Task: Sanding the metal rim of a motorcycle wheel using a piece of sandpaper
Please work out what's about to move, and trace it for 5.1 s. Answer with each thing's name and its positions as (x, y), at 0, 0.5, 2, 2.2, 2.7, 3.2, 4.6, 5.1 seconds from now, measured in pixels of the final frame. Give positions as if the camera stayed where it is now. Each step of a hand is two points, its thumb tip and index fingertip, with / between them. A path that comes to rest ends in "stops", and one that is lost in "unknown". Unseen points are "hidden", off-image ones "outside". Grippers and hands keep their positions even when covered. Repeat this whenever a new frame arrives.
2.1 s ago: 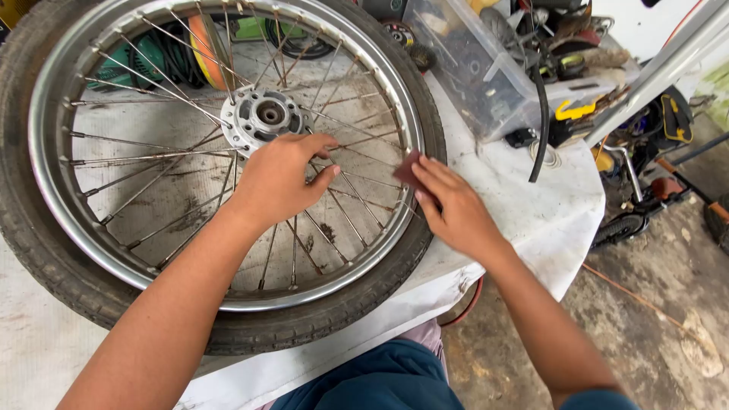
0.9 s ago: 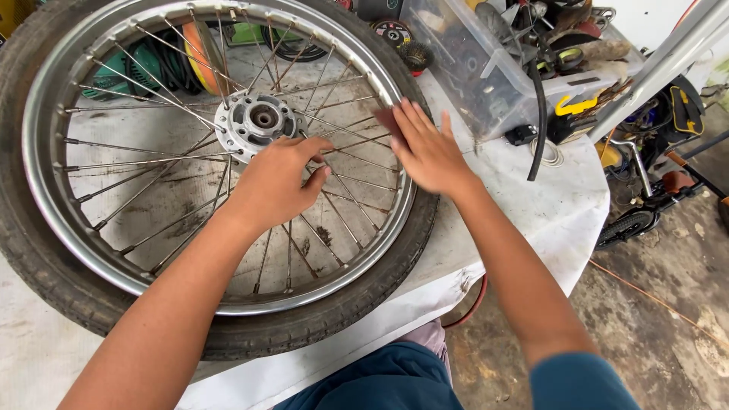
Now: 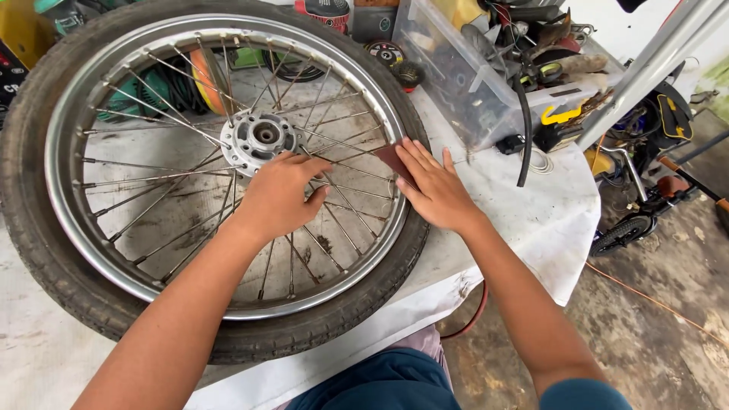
folded maroon sandpaper piece: (393, 161) (394, 198) (404, 179) (383, 220) (397, 212) (400, 202) (389, 157) (388, 137)
right hand: (398, 183)/(395, 151) (397, 225)/(390, 187) (413, 207)/(399, 175) (395, 247)/(373, 218) (390, 239)/(387, 206) (397, 223)/(391, 186) (383, 171)/(385, 142) (380, 147)/(383, 122)

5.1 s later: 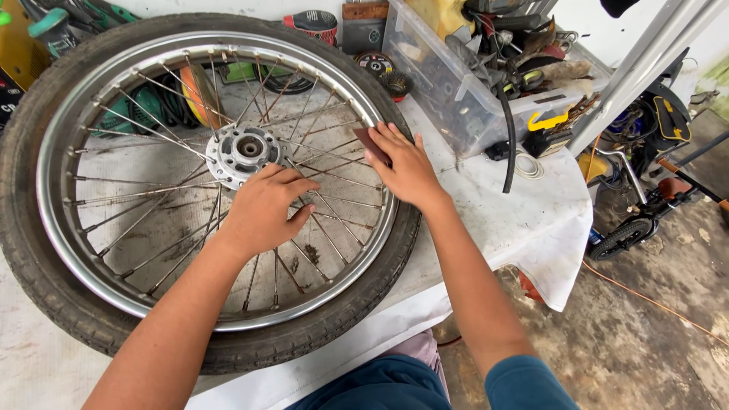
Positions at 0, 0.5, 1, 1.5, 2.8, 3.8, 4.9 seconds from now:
folded maroon sandpaper piece: (372, 145) (374, 141) (388, 124) (439, 85) (386, 150) (378, 176) (363, 159)
left hand: (312, 208)/(315, 189) (310, 209)/(315, 189) (309, 207)/(315, 188) (355, 156)/(388, 125) (369, 160)/(399, 157) (350, 189)/(400, 185) (327, 176)/(382, 168)
right hand: (365, 155)/(368, 130) (371, 148)/(370, 128) (389, 128)/(376, 118) (462, 78)/(436, 74) (467, 104)/(420, 100) (432, 105)/(409, 99) (423, 111)/(403, 104)

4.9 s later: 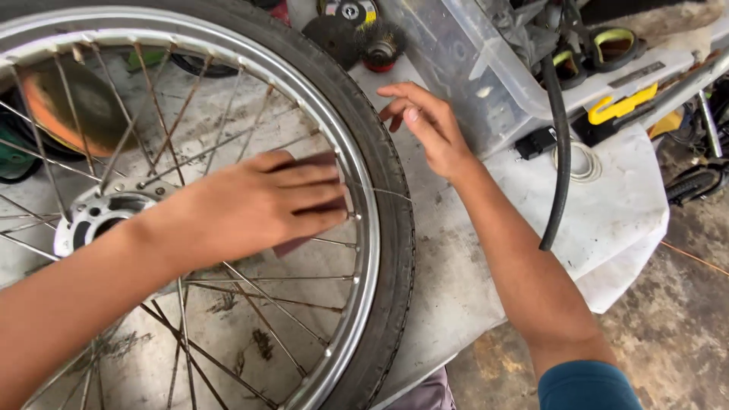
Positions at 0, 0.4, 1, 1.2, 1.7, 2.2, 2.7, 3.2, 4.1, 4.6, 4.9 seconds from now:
folded maroon sandpaper piece: (316, 203) (345, 196) (340, 178) (348, 181) (339, 161) (313, 129) (255, 68) (218, 51) (179, 173) (186, 153) (224, 109)
left hand: (265, 231)/(342, 220) (328, 205)/(368, 204) (314, 200)/(374, 195) (318, 189)/(372, 197) (308, 164)/(371, 176) (281, 132)/(342, 142) (241, 87)/(284, 81) (214, 99)/(244, 52) (154, 158)/(171, 154) (164, 189)/(169, 134) (238, 207)/(227, 120)
right hand: (406, 112)/(379, 92) (408, 109)/(380, 91) (404, 107)/(377, 93) (409, 105)/(378, 91) (411, 103)/(384, 91) (404, 102)/(378, 93) (411, 97)/(383, 88) (408, 100)/(388, 93) (230, 182)/(222, 149) (222, 200)/(246, 109) (221, 146)/(253, 82)

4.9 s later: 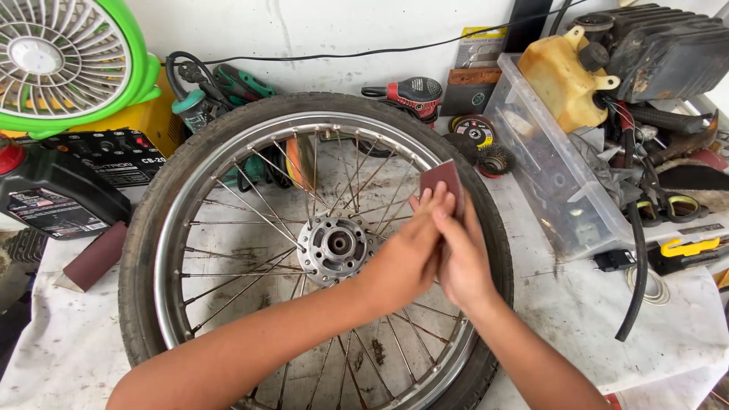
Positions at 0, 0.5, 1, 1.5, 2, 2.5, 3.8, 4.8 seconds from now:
folded maroon sandpaper piece: (442, 188) (444, 159) (324, 126) (240, 180) (230, 162) (211, 183) (191, 205) (194, 194)
left hand: (432, 242)/(453, 195) (261, 199)/(260, 167) (193, 226)/(176, 187) (156, 232)/(142, 195) (150, 233)/(143, 196) (147, 233)/(143, 198) (136, 233)/(141, 198) (140, 233)/(142, 199)
right hand: (437, 206)/(448, 175) (429, 180)/(429, 144) (316, 147)/(316, 123) (253, 198)/(226, 176) (252, 177)/(212, 162) (246, 192)/(194, 188) (215, 210)/(178, 211) (224, 212)/(175, 200)

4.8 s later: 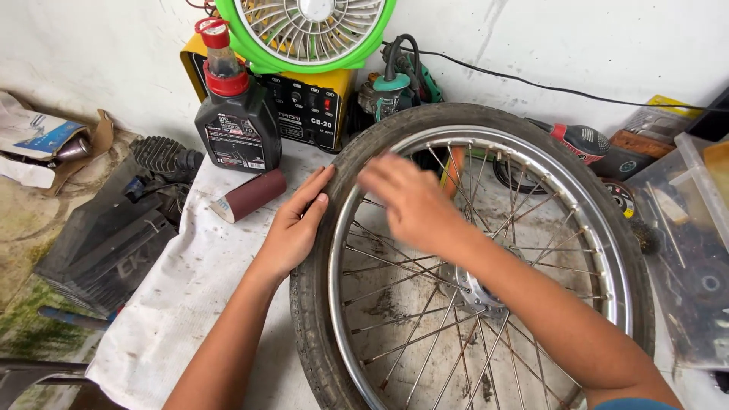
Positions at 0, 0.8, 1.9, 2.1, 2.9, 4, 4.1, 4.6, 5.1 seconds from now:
folded maroon sandpaper piece: (379, 178) (369, 183) (428, 140) (405, 155) (392, 183) (425, 147) (420, 146) (426, 149) (442, 145)
right hand: (401, 204)/(359, 177) (386, 210)/(350, 185) (430, 169)/(408, 136) (416, 185)/(382, 153) (394, 207)/(372, 160) (426, 171)/(405, 137) (421, 172)/(403, 145) (430, 171)/(408, 136) (439, 167)/(423, 133)

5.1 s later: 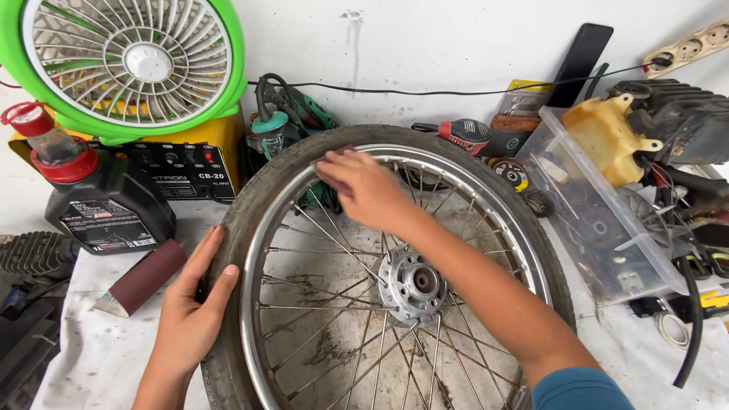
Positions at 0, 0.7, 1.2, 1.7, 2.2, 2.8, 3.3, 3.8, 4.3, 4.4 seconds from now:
folded maroon sandpaper piece: (337, 171) (365, 164) (358, 162) (354, 157) (326, 184) (280, 268) (304, 254) (290, 244) (308, 257) (311, 279)
left hand: (233, 271)/(221, 231) (229, 271)/(221, 233) (230, 270)/(221, 233) (231, 269)/(223, 231) (230, 268)/(219, 231) (208, 260)/(225, 231) (176, 258)/(222, 229) (177, 260)/(223, 228) (248, 281)/(224, 232) (269, 301)/(239, 247)
right hand: (341, 193)/(315, 164) (362, 184)/(349, 148) (359, 175)/(344, 146) (356, 170)/(336, 149) (326, 198)/(308, 168) (304, 278)/(241, 272) (336, 253)/(278, 250) (317, 242)/(261, 248) (314, 274)/(278, 244) (318, 288)/(296, 249)

